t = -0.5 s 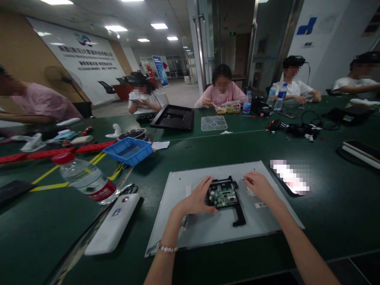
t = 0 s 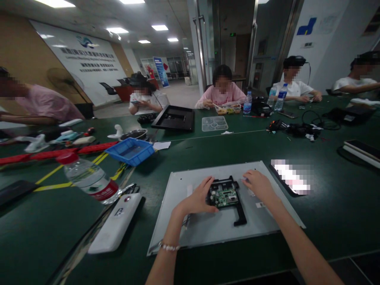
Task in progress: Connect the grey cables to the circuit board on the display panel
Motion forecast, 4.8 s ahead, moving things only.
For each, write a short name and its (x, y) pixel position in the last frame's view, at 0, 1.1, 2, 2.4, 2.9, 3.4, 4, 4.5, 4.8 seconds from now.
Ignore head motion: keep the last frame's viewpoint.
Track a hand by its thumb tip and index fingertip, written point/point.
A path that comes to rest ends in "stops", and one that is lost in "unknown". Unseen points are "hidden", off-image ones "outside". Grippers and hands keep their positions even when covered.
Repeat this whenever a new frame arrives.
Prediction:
short white tape piece: (251, 193) hidden (250, 191) (241, 196) (239, 193) (239, 194) (241, 197) (238, 195) (238, 194)
short white tape piece: (245, 180) hidden hidden (226, 178) stops
left hand: (217, 212)/(214, 178) (217, 215)/(214, 179) (232, 201)/(237, 184) (230, 198)/(240, 192) (234, 201)/(243, 195) (230, 199)/(238, 192) (231, 199)/(239, 192) (235, 203)/(241, 196) (235, 205)/(241, 197)
right hand: (245, 180)/(244, 179) (228, 181)/(225, 182) (255, 191)/(253, 191) (244, 194)/(242, 194) (243, 194)/(240, 193) (247, 199)/(239, 195) (243, 194)/(239, 194) stops

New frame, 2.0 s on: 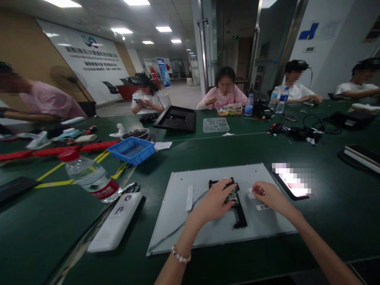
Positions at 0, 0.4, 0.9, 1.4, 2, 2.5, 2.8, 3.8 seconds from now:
short white tape piece: (251, 193) (242, 197) (240, 195) (240, 195) (242, 198) (239, 196) stops
left hand: (232, 203)/(238, 185) (231, 200)/(241, 193) (235, 203)/(243, 197) (230, 200)/(239, 194) (232, 200)/(239, 194) (236, 205)/(242, 198) (235, 207)/(241, 199) (235, 208)/(241, 193)
right hand: (256, 193)/(253, 193) (245, 195)/(242, 196) (243, 195)/(241, 194) (248, 201)/(239, 196) (244, 196)/(240, 196) (241, 197)/(239, 197) (242, 198)/(239, 197) (245, 193)/(242, 192)

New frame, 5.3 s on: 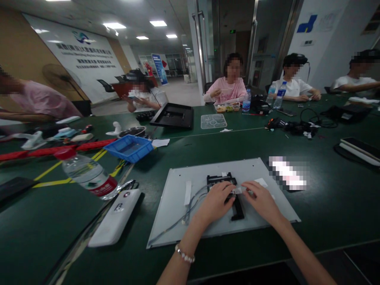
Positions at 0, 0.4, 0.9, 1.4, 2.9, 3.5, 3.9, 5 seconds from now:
long white tape strip: (188, 192) (188, 192) (188, 192) (188, 192) hidden (188, 193) (188, 194) (196, 200)
left hand: (233, 200)/(238, 190) (233, 199)/(238, 190) (233, 200)/(238, 193) (233, 200)/(238, 193) (210, 182)/(213, 175) (187, 188)/(189, 179) (188, 187)/(192, 182) (188, 191)/(190, 188)
right hand: (246, 192)/(240, 187) (241, 191)/(236, 188) (242, 188)/(237, 187) (241, 190)/(239, 189) (247, 189)/(242, 187) (246, 195)/(239, 193) (248, 194)/(241, 191) (222, 207)/(212, 197)

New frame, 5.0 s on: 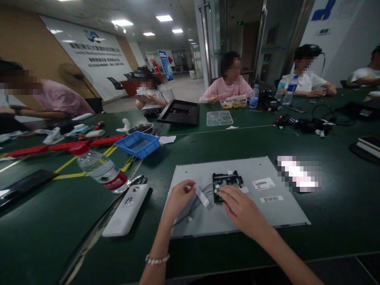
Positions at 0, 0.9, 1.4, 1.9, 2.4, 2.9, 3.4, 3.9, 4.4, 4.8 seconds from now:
grey cables: (195, 206) (195, 210) (195, 211) (197, 211) (197, 211) (196, 211) (196, 208) (205, 193) stops
left hand: (194, 188)/(196, 184) (202, 198)/(204, 191) (203, 196)/(205, 191) (205, 193)/(207, 191) (207, 192)/(210, 189) (208, 191)/(213, 187) (203, 189)/(206, 181) (198, 202)/(201, 195) (197, 199)/(199, 193) (201, 200)/(203, 191)
right hand: (228, 204)/(218, 194) (202, 230)/(201, 210) (203, 225)/(201, 211) (204, 224)/(200, 210) (203, 224)/(200, 209) (203, 223)/(199, 208) (203, 222)/(199, 207) (205, 221)/(200, 212) (206, 220)/(202, 215) (207, 219)/(203, 215)

